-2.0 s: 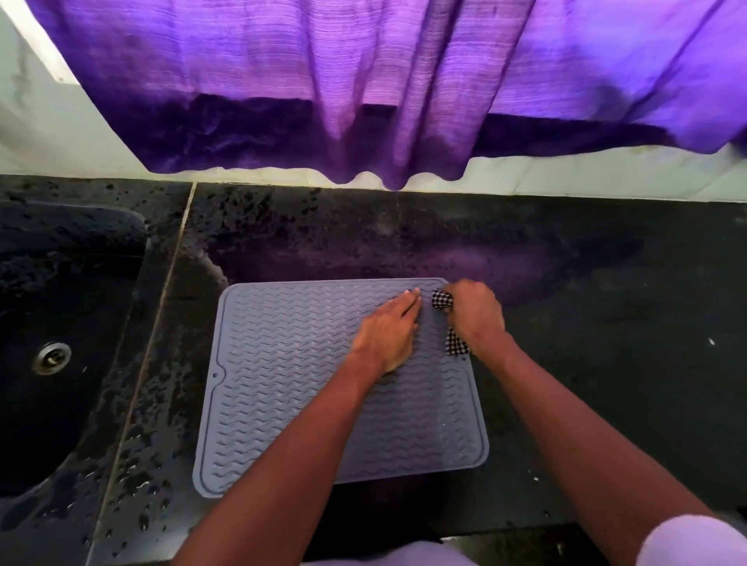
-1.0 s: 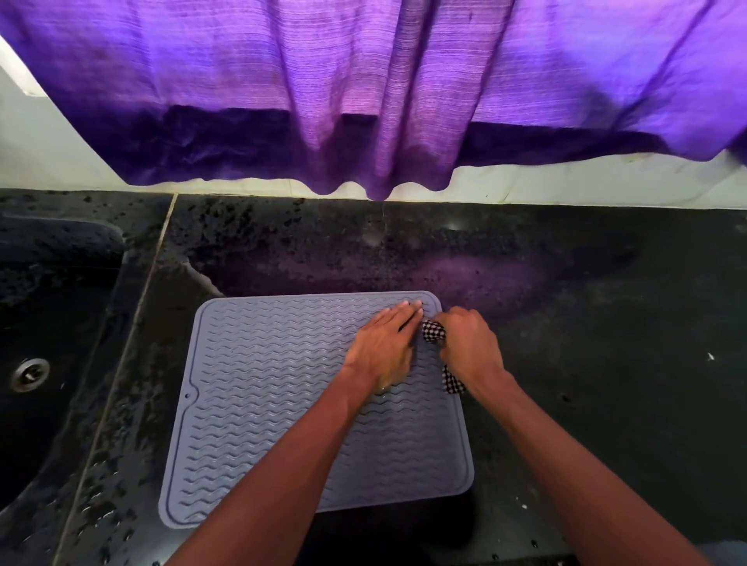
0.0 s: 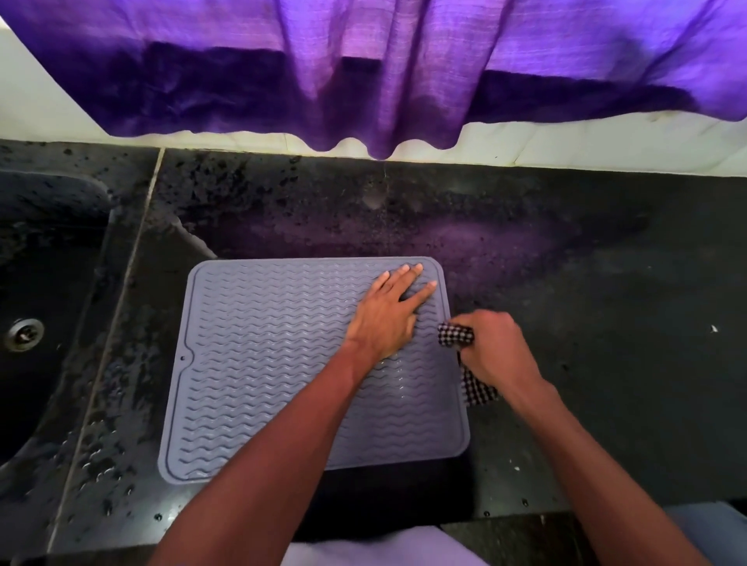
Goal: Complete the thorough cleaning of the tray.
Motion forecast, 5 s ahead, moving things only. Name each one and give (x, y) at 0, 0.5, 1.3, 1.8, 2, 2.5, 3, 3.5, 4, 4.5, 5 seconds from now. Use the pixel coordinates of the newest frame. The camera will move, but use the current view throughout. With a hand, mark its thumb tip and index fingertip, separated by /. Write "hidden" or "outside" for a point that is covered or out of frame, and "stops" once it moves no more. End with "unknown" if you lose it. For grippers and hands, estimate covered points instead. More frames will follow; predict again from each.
black and white checkered cloth: (466, 358) (467, 408) (463, 440) (223, 466) (169, 475) (259, 466) (205, 490) (328, 465) (207, 489) (278, 482) (427, 454)
left hand: (408, 314)/(428, 281) (410, 313)/(429, 276) (346, 321)/(364, 290) (155, 444)/(160, 415) (154, 448)/(159, 415) (159, 450)/(163, 417) (189, 446)/(196, 403) (190, 449)/(196, 405) (245, 360)/(247, 319) stops
right hand: (466, 346)/(445, 335) (480, 409)/(449, 378) (453, 414)/(438, 394) (211, 469)/(204, 450) (190, 480)/(173, 462) (284, 479)/(256, 457) (226, 476)/(219, 474) (363, 472)/(324, 455) (235, 482)/(210, 477) (293, 464)/(279, 468) (471, 470)/(418, 442)

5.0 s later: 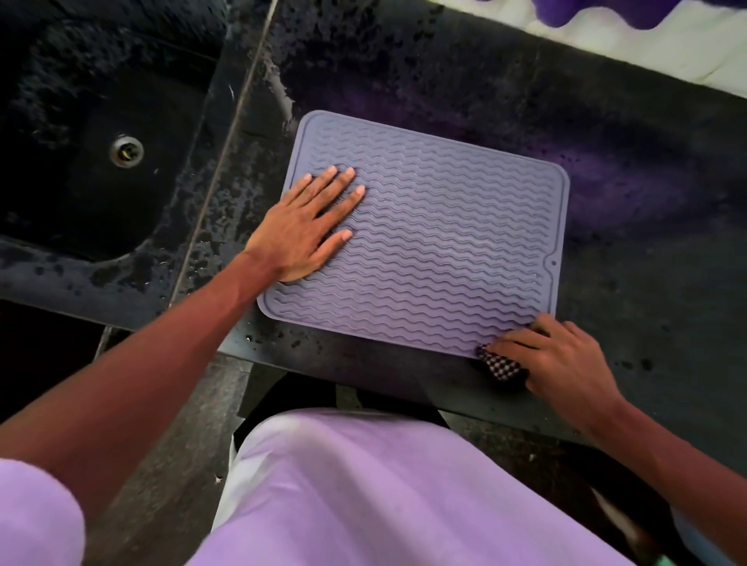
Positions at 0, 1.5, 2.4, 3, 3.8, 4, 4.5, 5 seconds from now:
black and white checkered cloth: (501, 363) (356, 322) (490, 339) (490, 329) (515, 328) (534, 323) (526, 334) (477, 333)
left hand: (348, 228)/(357, 183) (347, 201)/(349, 168) stops
right hand: (541, 389)/(496, 350) (364, 317)/(349, 314) (512, 358)/(481, 336) (516, 350)/(483, 322) (535, 348)/(506, 320) (545, 320)/(513, 298) (542, 358)/(521, 324) (507, 347)/(471, 323)

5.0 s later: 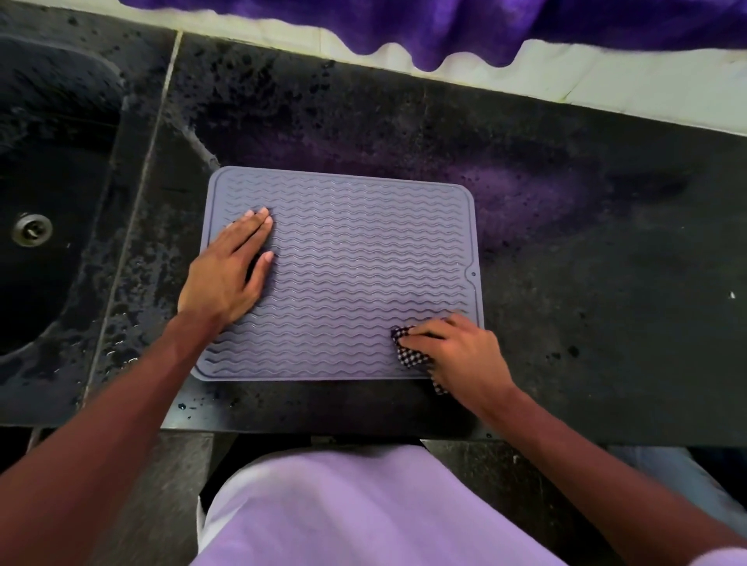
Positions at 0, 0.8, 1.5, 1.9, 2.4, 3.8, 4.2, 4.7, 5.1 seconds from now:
black and white checkered cloth: (414, 354) (441, 381) (439, 330) (441, 296) (470, 316) (466, 300) (411, 290) (460, 288) (417, 286)
right hand: (444, 361)/(407, 345) (476, 393)/(431, 375) (462, 339)/(429, 321) (448, 301)/(424, 285) (477, 324)/(464, 308) (474, 299)/(469, 291) (433, 298)/(402, 276) (470, 297)/(455, 277) (439, 293)/(414, 271)

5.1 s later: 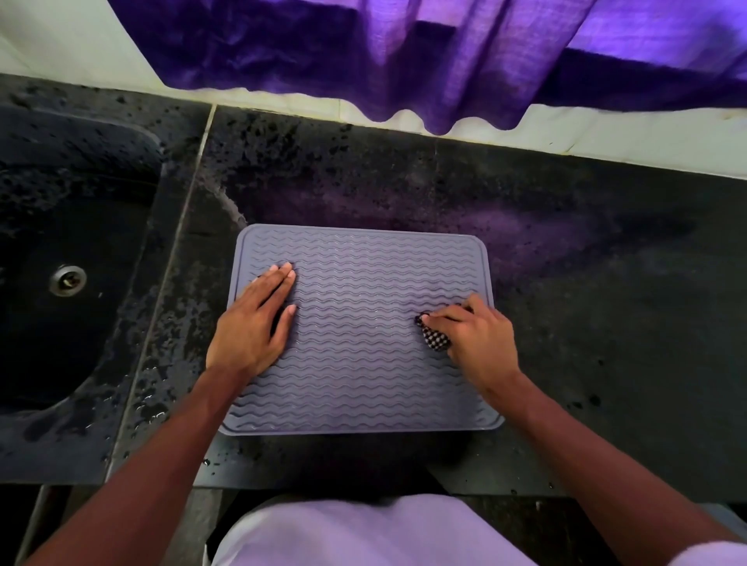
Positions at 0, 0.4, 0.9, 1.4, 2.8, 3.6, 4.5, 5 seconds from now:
black and white checkered cloth: (434, 336) (460, 330) (446, 327) (428, 302) (431, 257) (479, 254) (504, 396) (500, 399)
right hand: (457, 343)/(431, 322) (477, 336)/(457, 316) (462, 326)/(450, 311) (452, 317)/(423, 289) (444, 264)/(422, 243) (497, 259)/(472, 240) (518, 394)/(495, 365) (516, 408)/(497, 382)

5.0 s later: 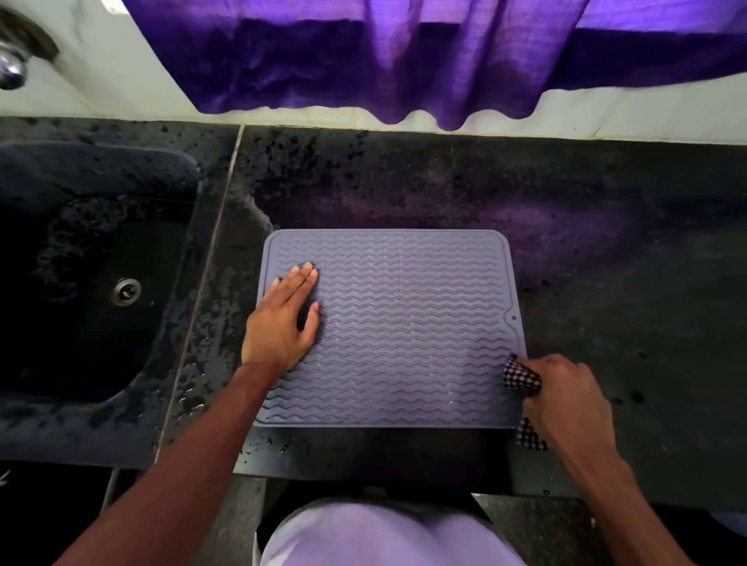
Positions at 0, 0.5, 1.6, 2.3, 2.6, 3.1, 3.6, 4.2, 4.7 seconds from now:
black and white checkered cloth: (525, 392) (443, 329) (421, 234) (451, 258) (294, 263) (264, 267) (265, 328) (267, 364) (246, 404)
left hand: (313, 303)/(310, 271) (306, 310)/(295, 281) (306, 308)/(296, 280) (272, 284)/(276, 266) (261, 220)/(263, 208) (292, 228)/(304, 187) (290, 235)/(315, 208) (307, 278)/(328, 239) (310, 278)/(329, 244)
right hand: (542, 401)/(522, 375) (443, 326)/(416, 309) (430, 231)/(407, 222) (449, 250)/(439, 234) (283, 252)/(281, 240) (266, 250)/(269, 239) (269, 319)/(264, 311) (275, 361)/(266, 340) (244, 400)/(251, 381)

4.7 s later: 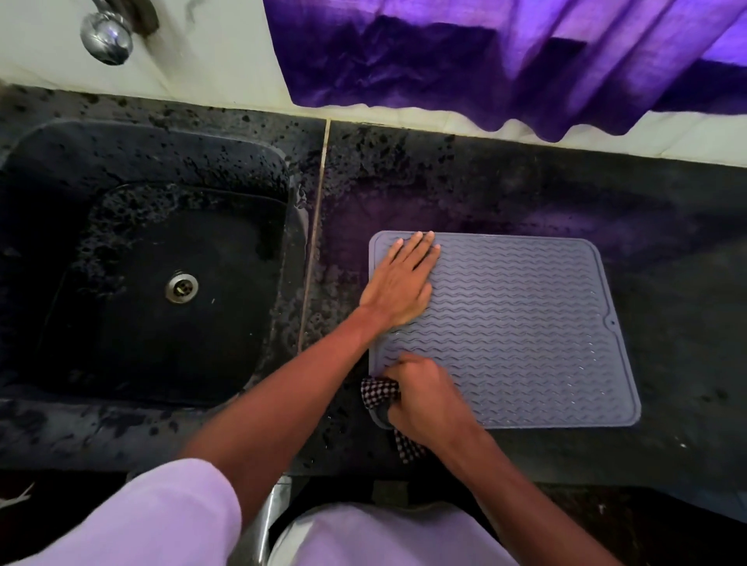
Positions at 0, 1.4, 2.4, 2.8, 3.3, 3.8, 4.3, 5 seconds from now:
black and white checkered cloth: (386, 407) (460, 443) (690, 406) (634, 345) (654, 422) (635, 361) (675, 363) (618, 313)
left hand: (427, 280)/(433, 246) (439, 330)/(435, 295) (462, 325)/(455, 297) (602, 324)/(603, 303) (598, 322)/(606, 294) (598, 321)/(594, 283) (592, 292)/(587, 261) (578, 275)/(571, 243)
right hand: (392, 403)/(381, 384) (488, 456)/(454, 430) (704, 413)/(670, 378) (652, 352)/(622, 326) (674, 423)/(632, 392) (653, 367)/(625, 345) (678, 347)/(640, 333) (623, 305)/(606, 291)

